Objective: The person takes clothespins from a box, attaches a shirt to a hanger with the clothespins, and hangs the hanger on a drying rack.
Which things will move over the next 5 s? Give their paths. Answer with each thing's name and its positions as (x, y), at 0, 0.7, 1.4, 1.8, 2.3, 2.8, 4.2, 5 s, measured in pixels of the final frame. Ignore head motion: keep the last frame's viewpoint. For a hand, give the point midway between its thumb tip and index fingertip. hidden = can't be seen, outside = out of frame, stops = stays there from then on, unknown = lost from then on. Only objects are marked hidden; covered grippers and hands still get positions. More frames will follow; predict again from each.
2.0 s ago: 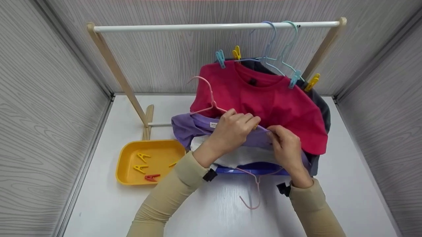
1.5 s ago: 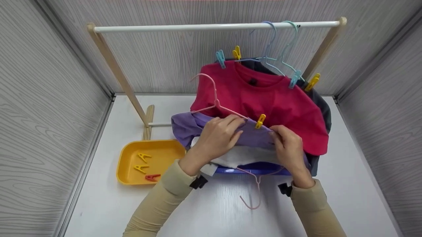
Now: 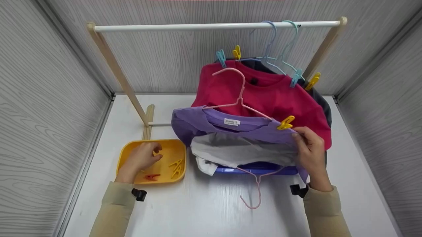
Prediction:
yellow clothespin: hidden (145, 156) (164, 156) (168, 156) (168, 157) (167, 157) (162, 132) (162, 116)
left hand: (160, 150) (146, 150) (165, 154) (166, 156) (165, 159) (169, 156) (157, 126) (154, 109)

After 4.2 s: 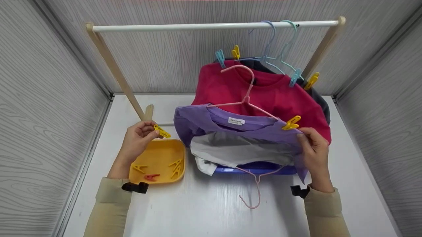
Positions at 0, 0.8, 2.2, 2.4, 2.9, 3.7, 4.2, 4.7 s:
purple shirt on pink hanger: (240, 128) (240, 128) (240, 127) (240, 127) (240, 128) (240, 128) (239, 125) (240, 118)
yellow clothespin: (291, 123) (293, 123) (293, 123) (293, 122) (293, 123) (292, 123) (288, 118) (288, 101)
yellow clothespin: (162, 132) (161, 116) (178, 103) (180, 104) (186, 106) (186, 105) (184, 101) (185, 83)
left hand: (156, 126) (153, 109) (171, 96) (174, 96) (182, 99) (177, 107) (175, 103) (174, 86)
right hand: (295, 130) (296, 129) (295, 129) (295, 130) (296, 130) (296, 129) (292, 124) (292, 109)

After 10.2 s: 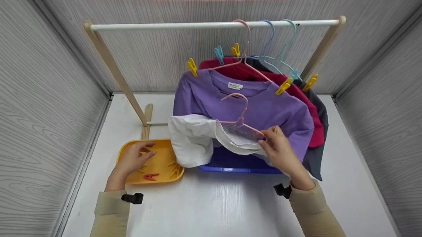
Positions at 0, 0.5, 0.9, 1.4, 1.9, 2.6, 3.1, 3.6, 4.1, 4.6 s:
white shirt on pink hanger: (224, 137) (223, 145) (223, 145) (223, 146) (223, 146) (223, 146) (223, 144) (221, 143) (223, 140) (224, 137)
yellow clothespin: (139, 168) (139, 168) (139, 168) (139, 168) (139, 168) (139, 168) (144, 168) (145, 161) (150, 154) (154, 148)
left hand: (153, 145) (157, 149) (157, 149) (155, 152) (147, 160) (141, 160) (144, 163) (144, 158) (148, 152) (154, 144)
right hand: (255, 135) (245, 149) (257, 158) (259, 158) (260, 160) (262, 156) (264, 154) (266, 147) (268, 142) (274, 134)

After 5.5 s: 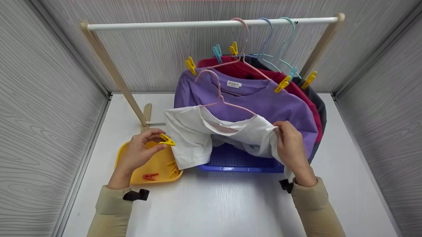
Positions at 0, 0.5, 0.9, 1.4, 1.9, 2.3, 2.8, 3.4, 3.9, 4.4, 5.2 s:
white shirt on pink hanger: (223, 133) (223, 134) (223, 136) (231, 137) (231, 137) (237, 138) (243, 142) (246, 142) (243, 141) (227, 136) (231, 129)
yellow clothespin: (167, 140) (182, 136) (203, 133) (221, 130) (232, 125) (242, 124) (250, 126) (254, 125) (257, 124) (269, 122) (289, 119)
left hand: (164, 137) (180, 133) (200, 130) (217, 127) (228, 124) (238, 123) (247, 123) (246, 122) (246, 124) (210, 147) (166, 147)
right hand: (273, 124) (269, 125) (267, 126) (266, 126) (265, 126) (264, 127) (263, 128) (262, 130) (266, 129) (276, 128) (291, 126)

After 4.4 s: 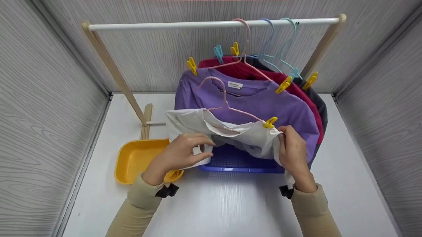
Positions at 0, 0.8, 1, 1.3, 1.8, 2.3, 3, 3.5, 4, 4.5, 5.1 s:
white shirt on pink hanger: (228, 136) (232, 130) (234, 128) (237, 127) (233, 129) (230, 132) stops
yellow clothespin: (270, 122) (290, 120) (295, 119) (301, 116) (294, 119) (288, 121) (285, 123) stops
yellow clothespin: hidden (175, 163) (175, 163) (175, 163) (175, 163) (175, 163) (175, 163) (176, 162) (171, 159) (164, 152) (165, 149)
left hand: (211, 148) (167, 148) (163, 149) (161, 150) (160, 151) (161, 154) (171, 159) (169, 157) (165, 157) (158, 149) (159, 147)
right hand: (277, 129) (292, 127) (296, 126) (299, 125) (292, 128) (286, 128) stops

